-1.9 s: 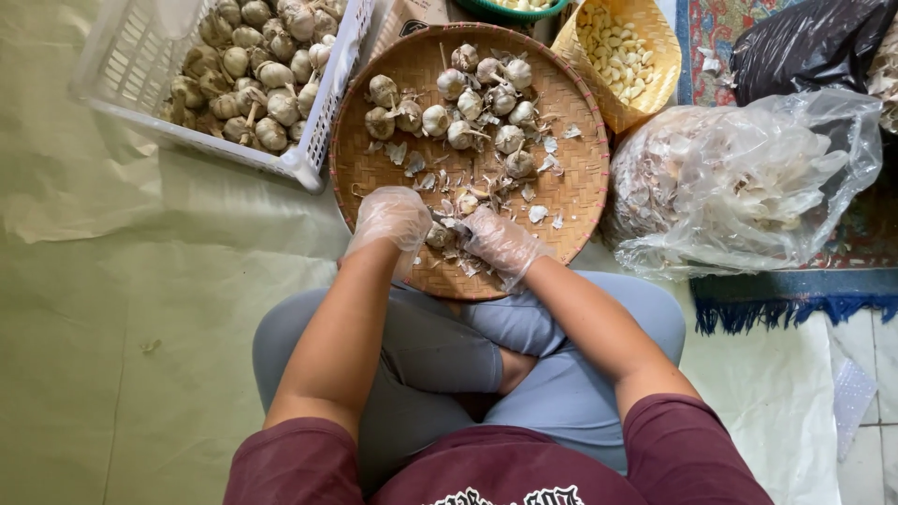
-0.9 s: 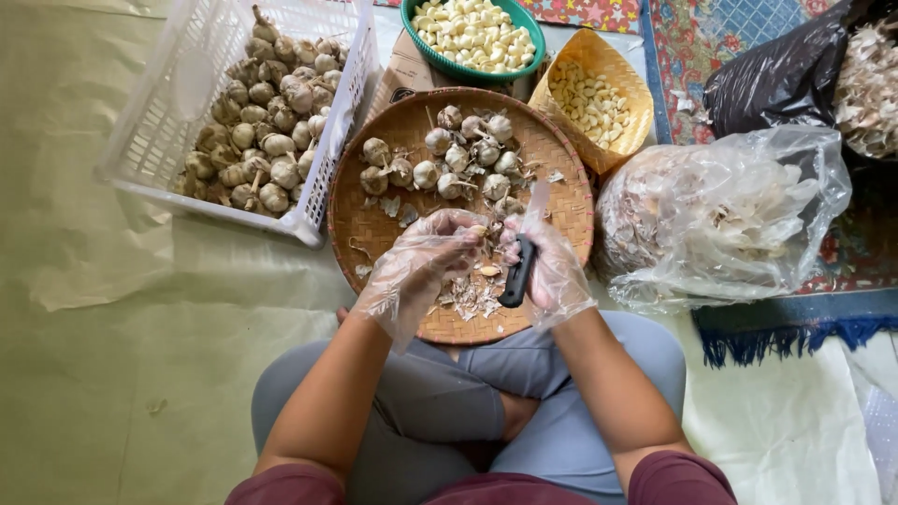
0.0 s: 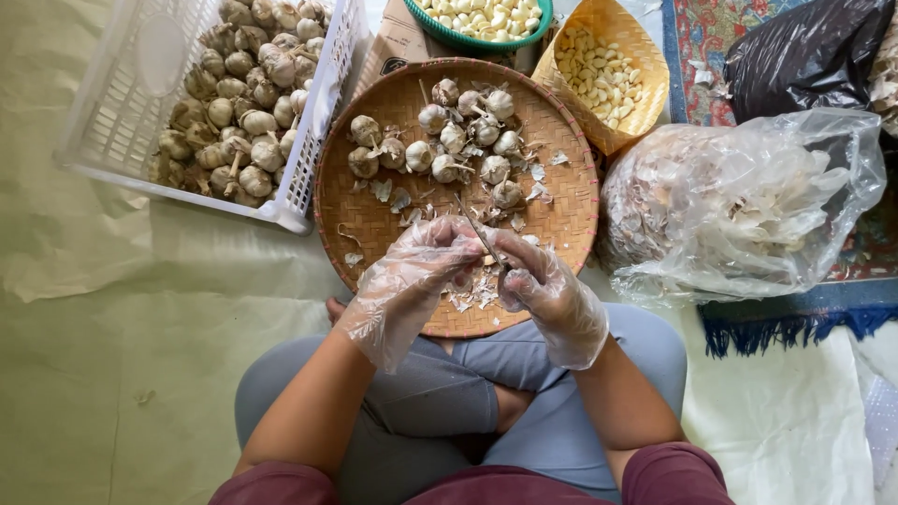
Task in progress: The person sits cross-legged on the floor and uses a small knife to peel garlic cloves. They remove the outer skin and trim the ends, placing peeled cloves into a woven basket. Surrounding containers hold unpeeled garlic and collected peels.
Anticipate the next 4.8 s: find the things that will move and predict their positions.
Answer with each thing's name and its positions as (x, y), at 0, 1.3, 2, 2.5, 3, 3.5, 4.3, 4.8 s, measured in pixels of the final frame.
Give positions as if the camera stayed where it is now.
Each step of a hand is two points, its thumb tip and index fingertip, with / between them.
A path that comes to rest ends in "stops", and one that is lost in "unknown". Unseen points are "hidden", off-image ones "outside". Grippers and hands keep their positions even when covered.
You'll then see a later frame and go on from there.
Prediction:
small black-handled knife: (491, 252) (480, 239) (493, 268) (508, 250) (493, 266) (493, 270) (510, 267) (477, 243)
garlic clove: (480, 245) (479, 255) (479, 267) (490, 284) (479, 251) (475, 258) (481, 261) (475, 244)
left hand: (470, 242)/(480, 238) (479, 244)/(478, 247) (485, 265)/(481, 260) (478, 280)/(493, 267) (482, 241)/(486, 234) (475, 248)/(472, 245) (478, 272)/(477, 252) (481, 232)/(483, 216)
right hand: (515, 281)/(498, 236) (511, 275)/(498, 264) (517, 288)/(518, 276) (525, 262)/(510, 232) (508, 293)/(488, 231) (520, 287)/(510, 248) (523, 282)/(513, 309) (502, 269)/(487, 261)

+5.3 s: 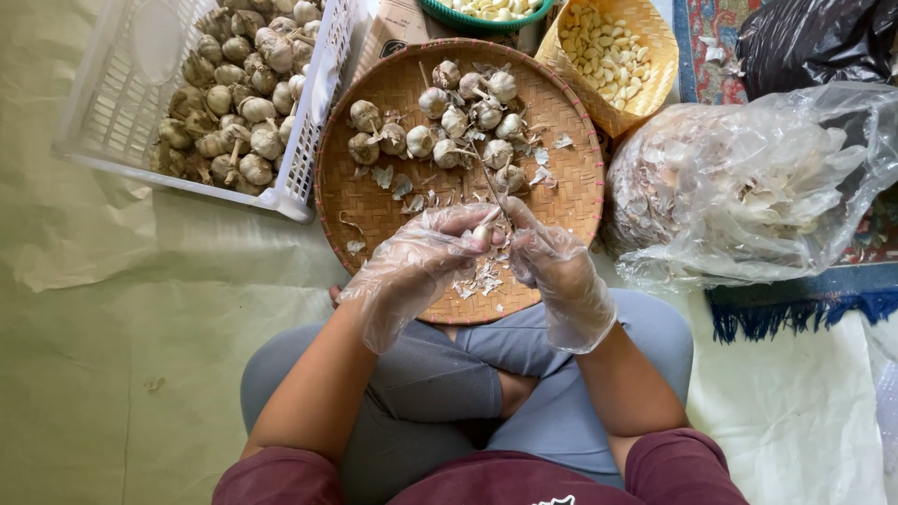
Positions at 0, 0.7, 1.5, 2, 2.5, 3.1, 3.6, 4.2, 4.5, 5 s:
small black-handled knife: (504, 215) (477, 250) (479, 242) (475, 243) (511, 228) (470, 234) (478, 224) (531, 217) (477, 235) (519, 214)
left hand: (486, 241)/(484, 217) (457, 253)/(462, 209) (461, 253)/(477, 204) (474, 265)/(471, 215) (425, 208)/(468, 197) (435, 227)/(481, 246) (475, 244)/(473, 215) (483, 233)/(493, 236) (453, 270)/(472, 262) (478, 248)/(476, 230)
right hand: (516, 244)/(511, 207) (504, 279)/(495, 223) (522, 271)/(503, 233) (502, 264)/(489, 214) (525, 230)/(494, 205) (499, 261)/(491, 221) (508, 251)/(498, 215) (529, 238)/(519, 184) (503, 258)/(494, 209) (528, 226)/(504, 186)

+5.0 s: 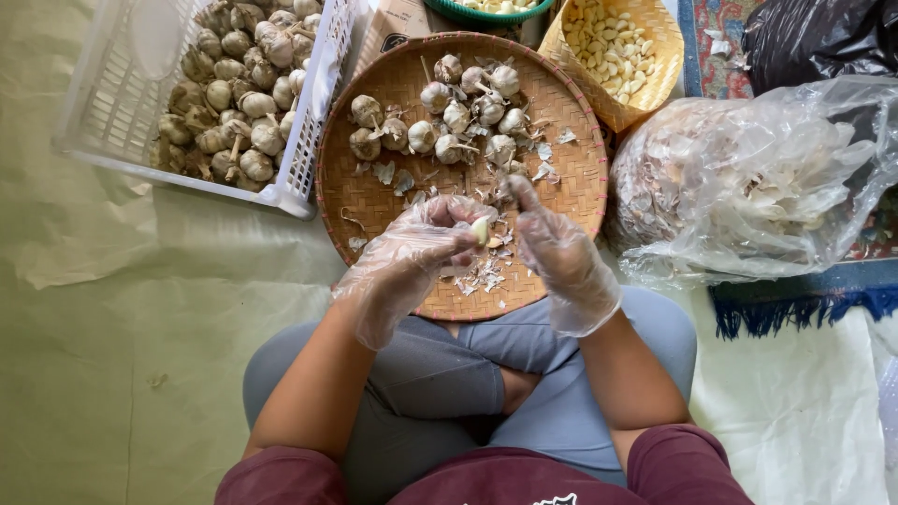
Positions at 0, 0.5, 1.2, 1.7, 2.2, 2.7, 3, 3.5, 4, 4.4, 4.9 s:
small black-handled knife: (522, 208) (486, 233) (475, 218) (501, 206) (485, 228) (519, 218) (511, 211) (488, 227) (478, 234) (476, 229) (537, 216)
garlic clove: (480, 229) (474, 223) (469, 214) (474, 219) (473, 229) (485, 233) (477, 218) (475, 214) (475, 218) (469, 219) (477, 224)
left hand: (480, 243)/(478, 224) (479, 231)/(474, 210) (459, 232)/(467, 197) (483, 235)/(471, 212) (440, 248)/(476, 236) (487, 237)/(495, 205) (482, 223)/(485, 201) (452, 233)/(478, 198) (442, 236)/(474, 210) (441, 226)/(465, 218) (480, 238)/(482, 218)
right hand: (531, 220)/(507, 179) (503, 261)/(487, 217) (496, 246)/(481, 223) (518, 234)/(507, 190) (507, 241)/(496, 225) (526, 230)/(534, 252) (524, 232)/(505, 225) (505, 254)/(494, 215) (496, 262)/(483, 228) (513, 258)/(496, 226) (549, 228)/(534, 181)

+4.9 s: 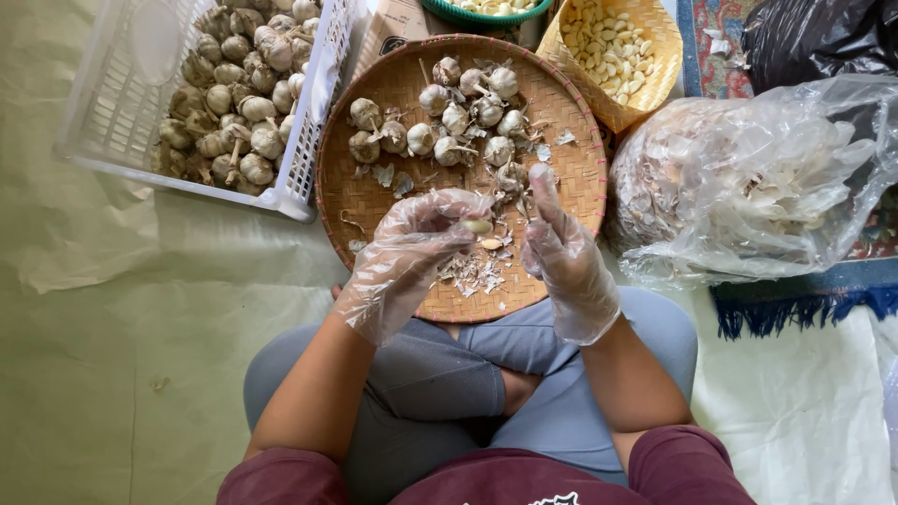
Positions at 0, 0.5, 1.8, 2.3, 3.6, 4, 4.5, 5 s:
small black-handled knife: (537, 217) (481, 244) (513, 225) (483, 244) (475, 241) (487, 233) (483, 230) (476, 238)
left hand: (480, 239)/(482, 219) (466, 256)/(466, 210) (455, 230)/(470, 195) (473, 230)/(477, 211) (469, 236)/(476, 227) (476, 237)/(471, 216) (479, 239)/(476, 218) (472, 230)/(476, 213)
right hand: (549, 229)/(534, 182) (510, 269)/(499, 218) (529, 248)/(514, 208) (506, 266)/(497, 266) (497, 266)/(478, 222) (510, 262)/(489, 234) (500, 254)/(527, 285) (501, 260)/(485, 221)

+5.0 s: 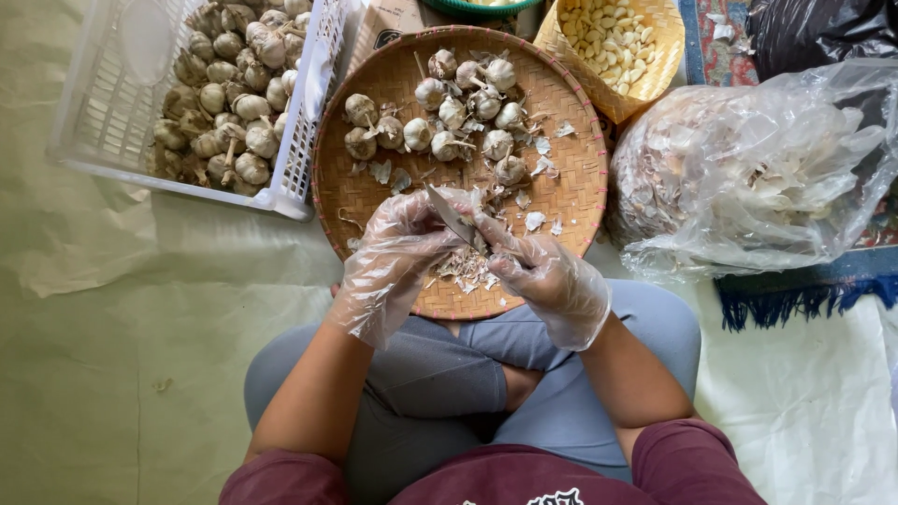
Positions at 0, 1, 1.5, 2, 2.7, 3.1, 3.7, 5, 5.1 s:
small black-handled knife: (471, 236) (511, 211) (488, 193) (549, 80) (489, 193) (511, 196) (499, 195) (509, 193) (508, 193)
garlic clove: (464, 219) (466, 212) (483, 225) hidden hidden hidden hidden hidden hidden
garlic clove: (488, 241) (488, 241) (488, 241) (488, 241) (483, 223) (479, 209) (480, 204) (492, 234) (492, 234)
left hand: (465, 228)/(469, 211) (469, 210)/(463, 198) (444, 223)/(443, 205) (409, 230)/(405, 224) (428, 226)/(433, 216) (483, 207)/(487, 193) (472, 216)/(476, 209) (499, 229)/(493, 243) (499, 229)/(496, 243)
right hand: (497, 258)/(480, 218) (524, 224)/(501, 178) (474, 232)/(484, 237) (560, 70)/(531, 99) (477, 227)/(487, 221) (486, 214)/(486, 201) (513, 214)/(501, 192) (517, 233)/(504, 227) (516, 230)/(503, 226)

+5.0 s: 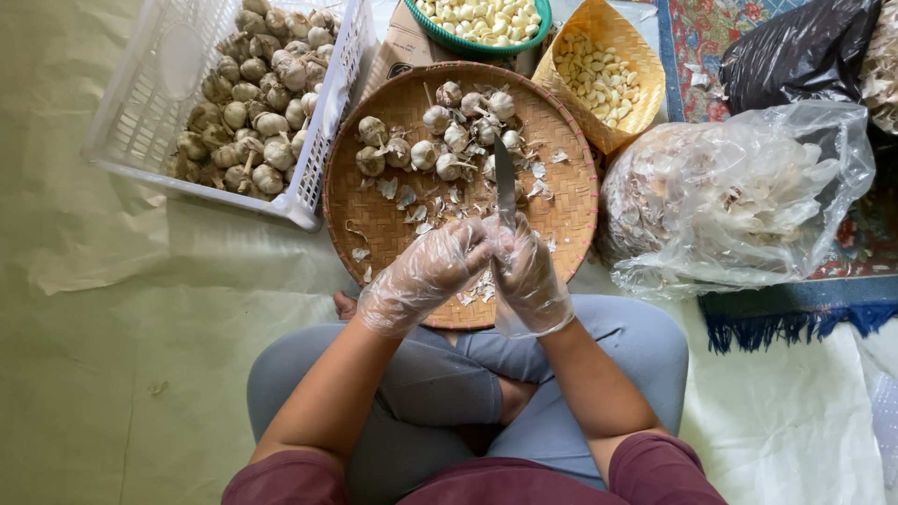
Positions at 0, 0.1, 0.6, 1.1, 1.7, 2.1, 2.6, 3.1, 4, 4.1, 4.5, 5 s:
small black-handled knife: (507, 210) (506, 211) (519, 208) (479, 231) (492, 218) (533, 197) (478, 222) (476, 218) (499, 210) (486, 217) (468, 218) (468, 220)
garlic clove: (492, 241) (492, 241) (496, 229) (477, 241) (482, 248) (476, 241) (467, 221) (466, 219) (469, 227) (467, 222) stops
left hand: (501, 230)/(494, 245) (501, 230)/(497, 245) (468, 227)/(491, 224) (481, 250)/(473, 241) (495, 258)/(494, 252) (480, 246)/(492, 234) (469, 221)/(465, 198) (479, 227)/(464, 205) (475, 229)/(473, 223) (449, 245)/(452, 241) (473, 225)/(463, 218) (469, 226)/(462, 225)
right hand: (514, 247)/(502, 243) (513, 245)/(501, 242) (519, 237)/(503, 230) (515, 246)/(502, 235) (524, 234)/(512, 219) (535, 231)/(522, 210) (504, 245)/(491, 219) (501, 237)/(489, 218) (514, 226)/(506, 220) (495, 216)/(488, 229) (491, 229)/(482, 223) (493, 240)/(481, 209)

